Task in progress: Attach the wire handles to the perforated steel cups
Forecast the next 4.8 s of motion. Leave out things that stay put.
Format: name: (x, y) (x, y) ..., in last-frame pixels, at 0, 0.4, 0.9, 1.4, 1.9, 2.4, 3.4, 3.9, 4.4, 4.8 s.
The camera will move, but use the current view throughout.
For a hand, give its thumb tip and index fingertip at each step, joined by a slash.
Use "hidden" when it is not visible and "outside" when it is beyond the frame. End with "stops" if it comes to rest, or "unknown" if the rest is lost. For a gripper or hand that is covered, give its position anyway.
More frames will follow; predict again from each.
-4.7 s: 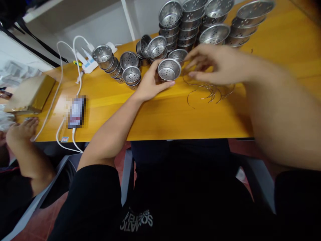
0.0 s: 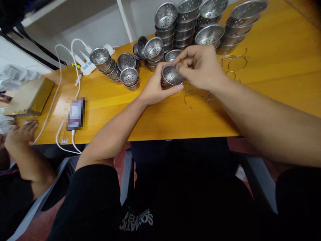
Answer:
perforated steel cup: (172, 76) (167, 74) (167, 75) (164, 73) (164, 73) (163, 72) (151, 74) (145, 74) stops
left hand: (180, 89)/(173, 65) (176, 88)/(171, 65) (175, 89)/(172, 63) (172, 83)/(166, 59) (172, 85)/(167, 56) (173, 85)/(167, 58) (153, 82)/(156, 67) (172, 92)/(173, 87) stops
right hand: (174, 65)/(173, 67) (184, 75)/(179, 68) (181, 80)/(177, 72) (179, 70)/(171, 66) (174, 84)/(164, 78) (175, 86)/(168, 75) (176, 84)/(170, 76) (226, 40)/(223, 25) (200, 53)/(207, 47) (198, 54)/(205, 48)

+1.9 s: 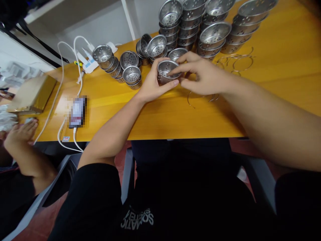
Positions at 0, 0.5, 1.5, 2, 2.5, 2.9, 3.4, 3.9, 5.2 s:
perforated steel cup: (168, 72) (167, 70) (153, 72) (148, 72) stops
perforated steel cup: (215, 35) (215, 35) (215, 35) (215, 35) (213, 36) (212, 35) (215, 33) (220, 22) (173, 74)
left hand: (175, 84)/(170, 55) (176, 84)/(170, 56) (156, 81)/(159, 65) (174, 91)/(176, 86) (174, 91)/(175, 86) (174, 91)/(175, 86) (174, 91)/(175, 86) (173, 91)/(175, 84) (174, 89)/(171, 65)
right hand: (177, 83)/(167, 76) (178, 85)/(171, 74) (178, 83)/(173, 75) (231, 38)/(229, 23) (204, 51)/(212, 45) (202, 53)/(209, 46) (203, 50)/(211, 46) (207, 42)/(216, 37) (218, 79)/(215, 71)

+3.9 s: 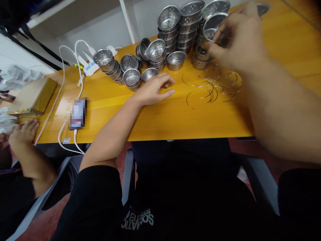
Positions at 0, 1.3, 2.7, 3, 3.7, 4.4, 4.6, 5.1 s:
perforated steel cup: (216, 28) (171, 77) (167, 70) (164, 73) (166, 70) (174, 75) (174, 75) (169, 75)
curved wire handle: hidden (216, 79) (190, 63) (187, 58) (184, 59) (179, 64) (178, 66) (177, 73)
left hand: (173, 93)/(174, 86) (173, 91)/(170, 68) (169, 85)/(165, 55) (172, 87)/(164, 57) (173, 83)/(162, 51) (178, 89)/(172, 57) (180, 91)/(173, 59) (175, 85)/(173, 67)
right hand: (204, 46)/(213, 41) (216, 81)/(213, 73) (193, 64)/(191, 58) (192, 60)/(188, 57) (188, 58)/(185, 61) (180, 65)/(179, 63) (178, 65)/(177, 66) (178, 76)/(176, 74)

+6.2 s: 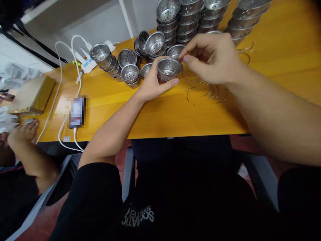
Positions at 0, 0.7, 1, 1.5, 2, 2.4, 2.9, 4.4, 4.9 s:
perforated steel cup: (170, 70) (168, 69) (167, 67) (145, 49) (149, 64) (148, 67) (144, 65) stops
perforated steel cup: (213, 33) (213, 33) (213, 33) hidden hidden hidden (207, 40) hidden (172, 60)
left hand: (175, 83)/(171, 54) (174, 84)/(170, 53) (174, 80)/(169, 51) (154, 81)/(155, 45) (148, 73)/(150, 54) (149, 77)/(151, 55) (170, 77)/(172, 65) (171, 89)/(172, 86) (175, 80)/(171, 50)
right hand: (183, 59)/(177, 58) (175, 83)/(166, 75) (175, 84)/(167, 71) (186, 54)/(180, 49) (186, 55)/(179, 52) (185, 57)/(178, 54) (202, 65)/(200, 56) unknown

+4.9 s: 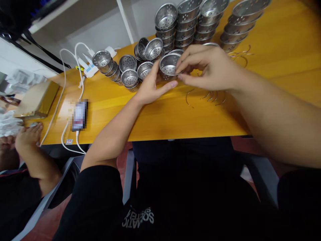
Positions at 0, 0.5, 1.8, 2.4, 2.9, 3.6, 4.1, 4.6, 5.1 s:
perforated steel cup: (170, 66) (168, 74) (167, 76) (164, 75) (165, 72) (170, 76) stops
curved wire handle: hidden (205, 85) (208, 74) (194, 60) (184, 58) (177, 64) (176, 69) (173, 73) (175, 73)
left hand: (174, 84)/(170, 55) (171, 88)/(166, 63) (175, 88)/(169, 64) (171, 89)/(165, 57) (170, 86)/(165, 54) (175, 89)/(170, 60) (178, 92)/(173, 62) (177, 88)/(173, 70) (177, 90)/(173, 66)
right hand: (180, 82)/(173, 70) (205, 85)/(208, 76) (211, 75)/(204, 73) (196, 57)/(192, 52) (189, 60)/(186, 56) (181, 62)/(178, 63) (177, 68)/(177, 68) (173, 76)/(173, 76) (179, 79)/(176, 72)

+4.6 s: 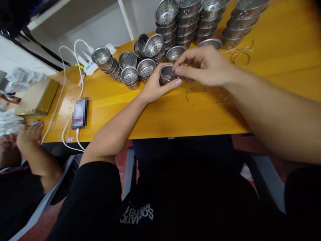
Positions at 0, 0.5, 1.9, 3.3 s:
perforated steel cup: (169, 74) (170, 74) (167, 70) (145, 63)
left hand: (177, 85)/(173, 67) (177, 87)/(174, 63) (177, 80)/(170, 54) (146, 72)/(144, 48)
right hand: (174, 72)/(174, 73) (179, 76)/(177, 69) (180, 72)/(169, 72) (188, 55)/(181, 44)

